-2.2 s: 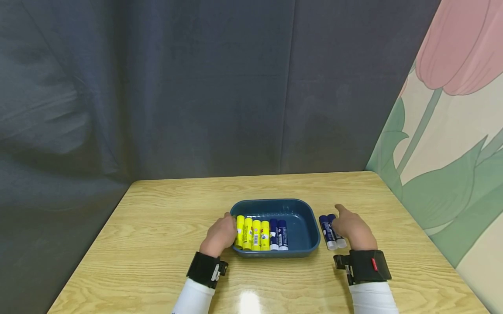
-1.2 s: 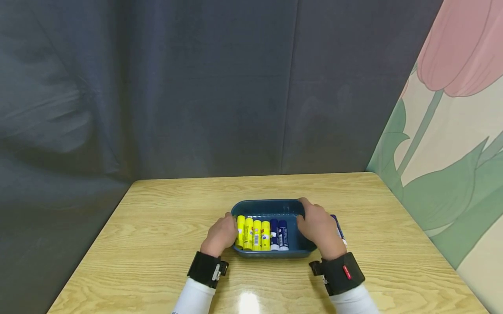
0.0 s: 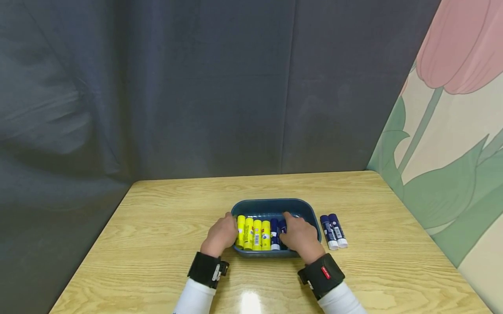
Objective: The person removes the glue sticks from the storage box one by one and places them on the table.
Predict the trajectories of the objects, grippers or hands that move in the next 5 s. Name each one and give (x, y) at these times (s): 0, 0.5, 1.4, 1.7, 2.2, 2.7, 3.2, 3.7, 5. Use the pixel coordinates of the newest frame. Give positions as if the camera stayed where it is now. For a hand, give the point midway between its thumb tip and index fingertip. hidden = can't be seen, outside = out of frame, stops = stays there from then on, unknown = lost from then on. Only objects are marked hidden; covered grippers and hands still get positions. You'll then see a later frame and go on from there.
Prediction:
dark blue glue stick with white base: (283, 231) (287, 230) (287, 230) (287, 230) (288, 230) (288, 230) (287, 230) (287, 230) (293, 226)

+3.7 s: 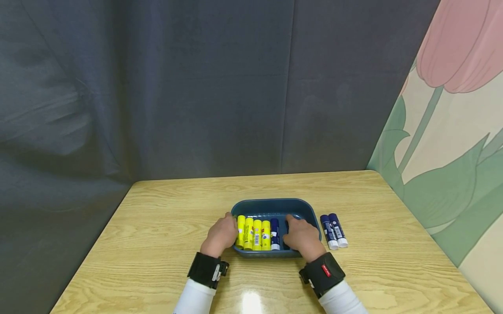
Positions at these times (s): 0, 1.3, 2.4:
dark blue glue stick with white base: (288, 229) (294, 226) (320, 219)
right hand: (292, 228) (296, 220) (322, 208)

